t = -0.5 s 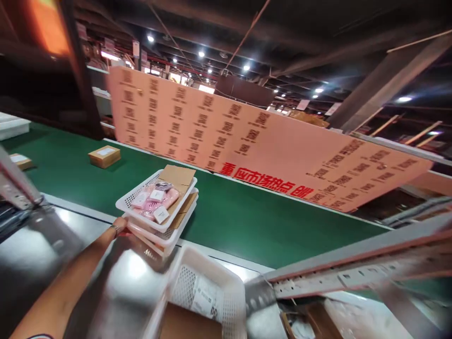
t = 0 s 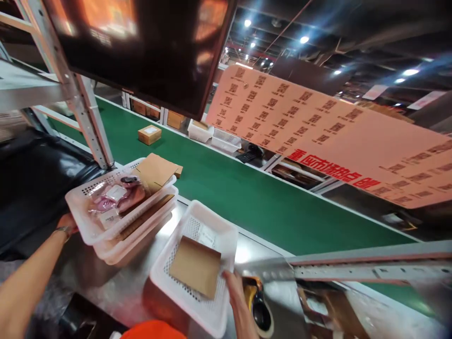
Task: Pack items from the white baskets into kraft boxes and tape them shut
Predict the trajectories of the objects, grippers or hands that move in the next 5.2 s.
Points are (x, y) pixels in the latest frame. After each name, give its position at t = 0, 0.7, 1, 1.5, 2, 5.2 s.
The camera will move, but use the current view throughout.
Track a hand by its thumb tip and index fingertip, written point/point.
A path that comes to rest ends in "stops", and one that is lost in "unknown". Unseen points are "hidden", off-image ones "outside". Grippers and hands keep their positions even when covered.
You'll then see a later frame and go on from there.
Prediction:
stack of filled white baskets: (124, 209) (71, 200) stops
small kraft box: hidden (136, 235) (138, 230) (202, 250) outside (199, 317)
yellow tape dispenser: (258, 309) (258, 309) (258, 309) (258, 309) (258, 309) (215, 298)
left hand: (92, 212)/(92, 213) (49, 239)/(63, 235) (61, 258)/(68, 254) (112, 289)/(110, 270) (193, 299)/(179, 275) (201, 281)/(200, 290)

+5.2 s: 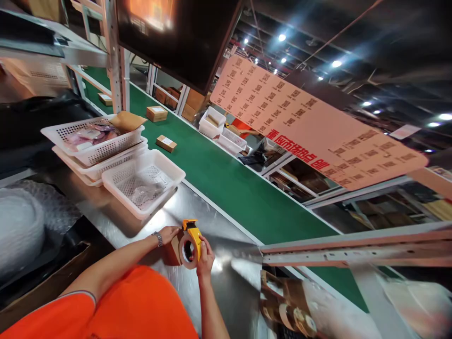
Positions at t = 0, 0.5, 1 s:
left hand: (181, 226)/(179, 233) (183, 220)/(175, 228) (172, 223)/(169, 230)

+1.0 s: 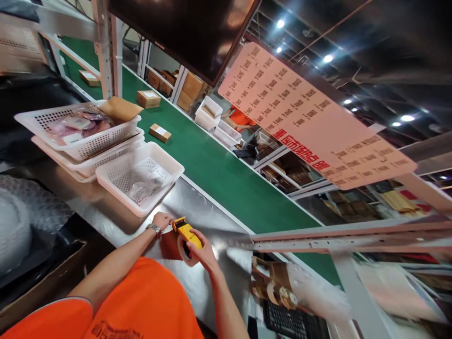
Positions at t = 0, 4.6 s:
yellow tape dispenser: (187, 242) (215, 253)
item in clear plastic bag: (142, 189) (145, 181)
left hand: (172, 220)/(169, 227) (140, 168)/(137, 174)
right hand: (189, 245)/(190, 235) (158, 174)/(157, 175)

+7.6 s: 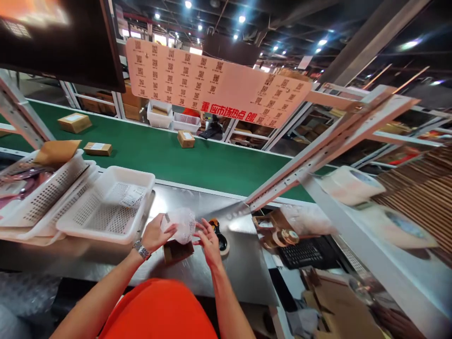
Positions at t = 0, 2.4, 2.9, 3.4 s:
right hand: (199, 232)/(201, 221) (261, 217)/(258, 220) (219, 233)/(218, 231) (182, 251)/(181, 245)

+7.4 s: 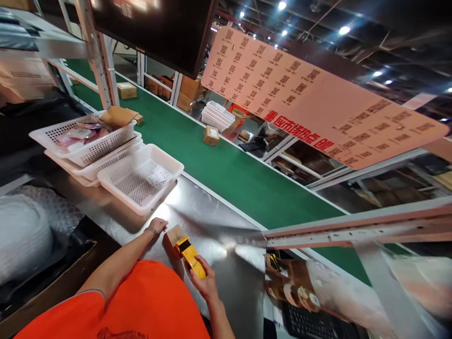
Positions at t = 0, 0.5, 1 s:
yellow tape dispenser: (191, 258) (192, 260) (199, 278)
right hand: (191, 271)/(193, 259) (191, 271)/(192, 258) (201, 290)/(199, 274)

